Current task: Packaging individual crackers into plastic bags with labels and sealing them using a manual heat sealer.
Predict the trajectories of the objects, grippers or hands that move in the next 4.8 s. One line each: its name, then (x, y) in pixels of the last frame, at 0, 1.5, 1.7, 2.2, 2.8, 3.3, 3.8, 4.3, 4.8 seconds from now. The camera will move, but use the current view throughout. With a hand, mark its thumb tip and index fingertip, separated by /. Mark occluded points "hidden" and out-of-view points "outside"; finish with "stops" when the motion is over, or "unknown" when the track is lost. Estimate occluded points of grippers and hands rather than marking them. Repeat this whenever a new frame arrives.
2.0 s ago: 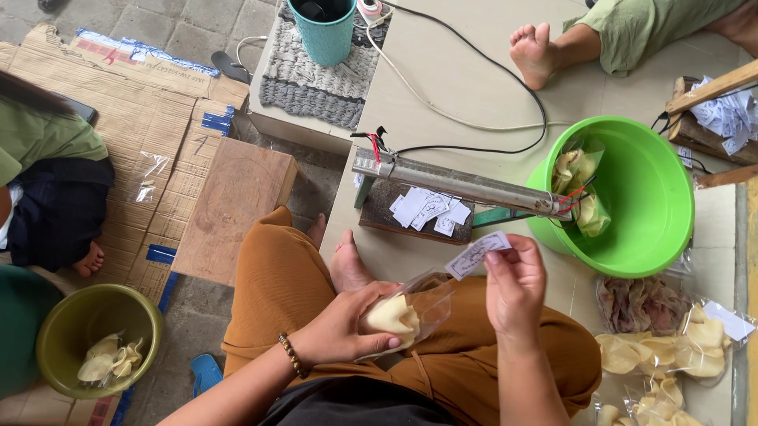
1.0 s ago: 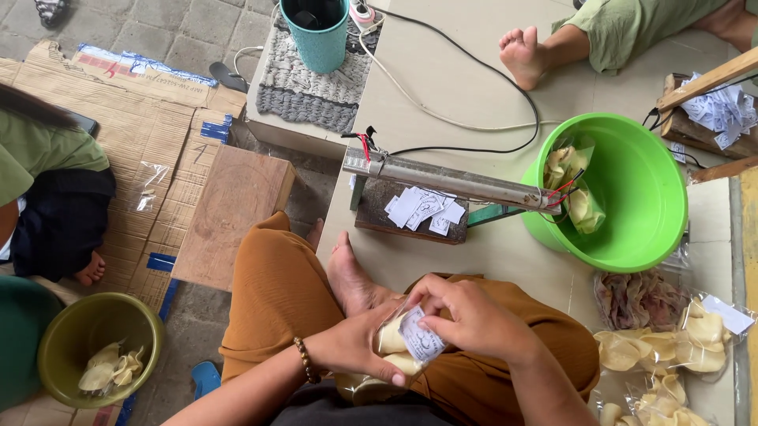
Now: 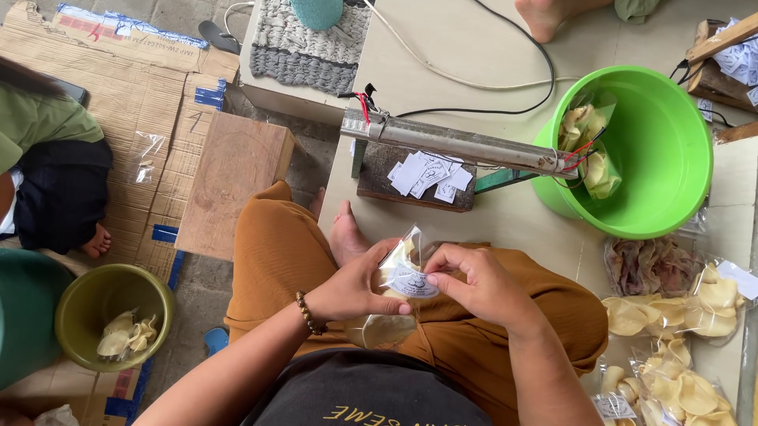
clear plastic bag of crackers: (398, 290) (419, 293) (419, 288) (428, 278) (446, 288) (444, 279) (426, 288) (429, 276) (443, 219)
white printed paper label: (410, 282) (421, 304) (423, 300) (430, 296) (437, 300) (443, 304) (421, 309) (425, 295) (452, 216)
left hand: (410, 312)/(412, 239) (421, 287)/(432, 262) (423, 286)/(431, 255) (408, 254)/(407, 252) (413, 281)/(418, 275) (400, 267)/(404, 272) (382, 261)/(387, 270) (391, 264)/(398, 260) (424, 169)/(423, 174)
right hand: (429, 278)/(428, 278) (483, 276)/(466, 248) (472, 263)/(461, 255) (489, 277)/(496, 270) (512, 295)/(521, 289) (512, 300)/(513, 301) (498, 299)/(489, 303) (480, 288)/(479, 285) (503, 184)/(504, 177)

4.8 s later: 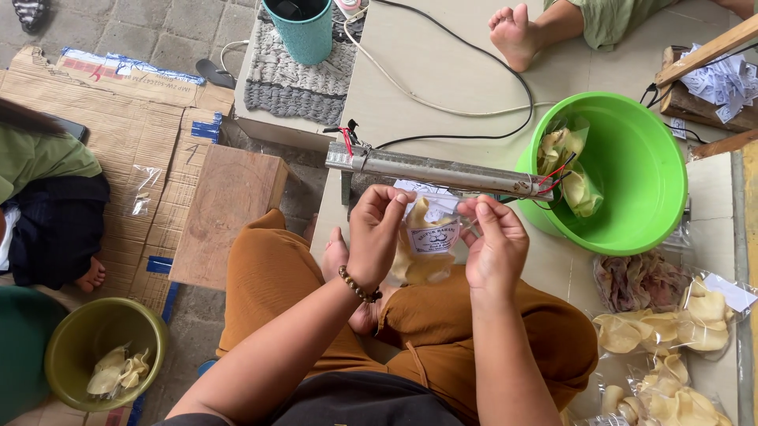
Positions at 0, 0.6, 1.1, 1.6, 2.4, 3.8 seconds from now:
left hand: (402, 195)/(402, 200) (399, 183)/(400, 186) (399, 180)/(399, 182) (398, 183)/(398, 186) (398, 184)/(398, 187) (403, 181)/(403, 184)

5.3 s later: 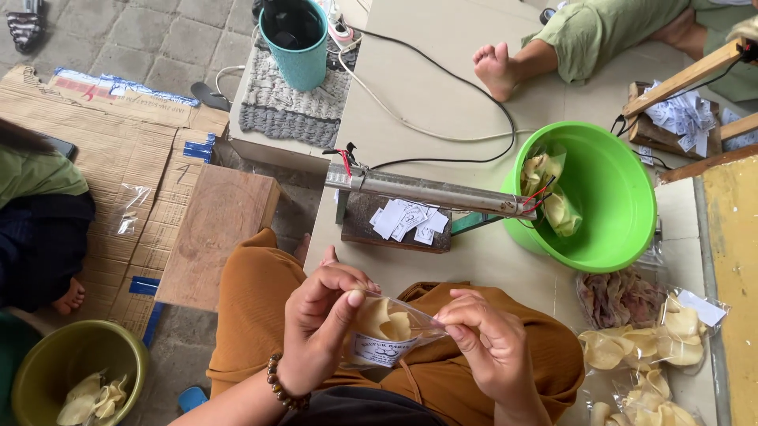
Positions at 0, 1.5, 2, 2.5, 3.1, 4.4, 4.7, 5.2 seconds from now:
clear plastic bag of crackers: (385, 329) outside (441, 376) hidden hidden hidden hidden hidden
clear plastic bag of crackers: (561, 214) (561, 214) (561, 214) (561, 214) (561, 214) (366, 306) (363, 339) (340, 339)
left hand: (357, 293)/(360, 298) outside outside/(455, 412) (331, 299)/(322, 260) (299, 284)/(284, 262) (376, 332)/(359, 280) (369, 364)/(373, 302) (332, 332)/(337, 317)
right hand: (449, 324)/(440, 326) outside/(422, 392) (478, 399)/(450, 370) (716, 344)/(738, 306) (543, 223)/(553, 209) (412, 337)/(405, 307) (382, 329)/(381, 301) (384, 234)/(390, 216)

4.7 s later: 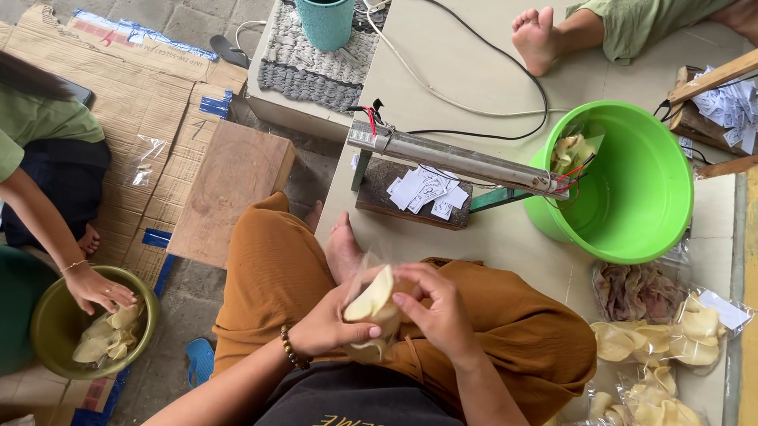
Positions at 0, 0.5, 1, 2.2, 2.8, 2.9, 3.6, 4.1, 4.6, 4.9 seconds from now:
clear plastic bag of crackers: (371, 308) (347, 305) (353, 302) (408, 316) (402, 301) (404, 311) (394, 340) (404, 310) (414, 309) (428, 295)
white printed paper label: hidden hidden (410, 203) (442, 311) (425, 298) (428, 304) (414, 332) (426, 315) (432, 313) (443, 320)
left hand: (379, 330)/(387, 269) (344, 295)/(349, 282) (348, 310)/(359, 268) (411, 348)/(432, 286) (417, 322)/(428, 270) (417, 328)/(429, 275) (411, 312)/(421, 303) (422, 295)/(435, 273) (407, 269)/(408, 265) (409, 277)/(411, 277)
right hand: (395, 297)/(396, 269) (401, 204)/(409, 186) (419, 202)/(412, 195) (440, 297)/(437, 293) (440, 299)/(439, 275) (437, 300)/(440, 284) (425, 315)/(426, 308) (463, 288)/(459, 288) (493, 299)/(494, 292) (498, 313)/(495, 307)

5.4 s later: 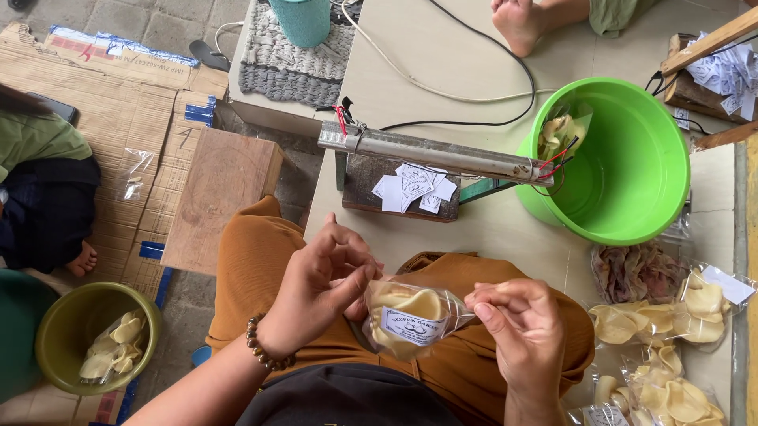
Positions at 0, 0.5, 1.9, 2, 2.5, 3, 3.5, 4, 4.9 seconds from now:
clear plastic bag of crackers: (409, 317) (414, 301) (429, 221) stops
white printed paper label: (411, 327) (407, 316) (436, 205) stops
left hand: (371, 269)/(360, 262) (377, 278)/(384, 267) (400, 166)/(399, 170) stops
right hand: (482, 307)/(498, 296) (470, 321)/(478, 324) (479, 180)/(482, 182) stops

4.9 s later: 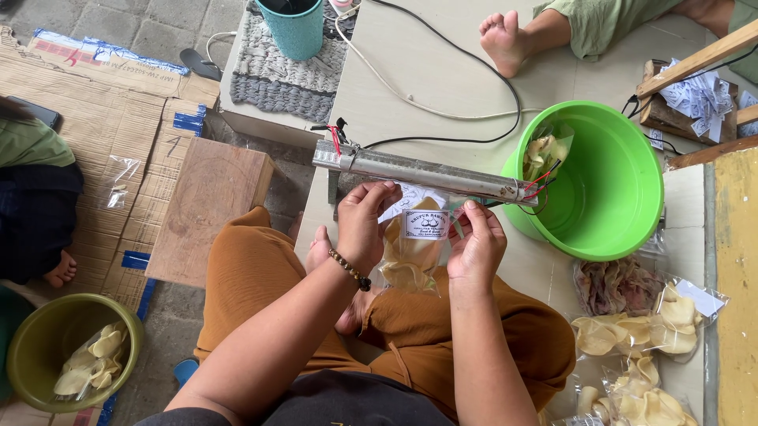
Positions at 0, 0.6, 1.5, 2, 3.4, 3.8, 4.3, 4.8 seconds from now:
clear plastic bag of crackers: (415, 240) (404, 252) (405, 313) (406, 298) (407, 307) (408, 318) (415, 320) (408, 316)
white printed paper label: (426, 225) (410, 257) (407, 324) (403, 303) (420, 322) (428, 326) (440, 330) hidden
left hand: (394, 182)/(392, 186) (390, 225)/(387, 227) (378, 273)/(374, 277) (348, 243)/(353, 237) (411, 326)/(422, 281) (405, 352)/(427, 308) (402, 340)/(407, 334) (391, 373)/(392, 369)
right hand: (466, 202)/(471, 203) (475, 237)/(476, 232) (474, 303)/(464, 299) (416, 335)/(430, 259) (459, 309)/(457, 304) (459, 331)/(461, 329) (459, 339)/(461, 337) (474, 364)/(466, 360)

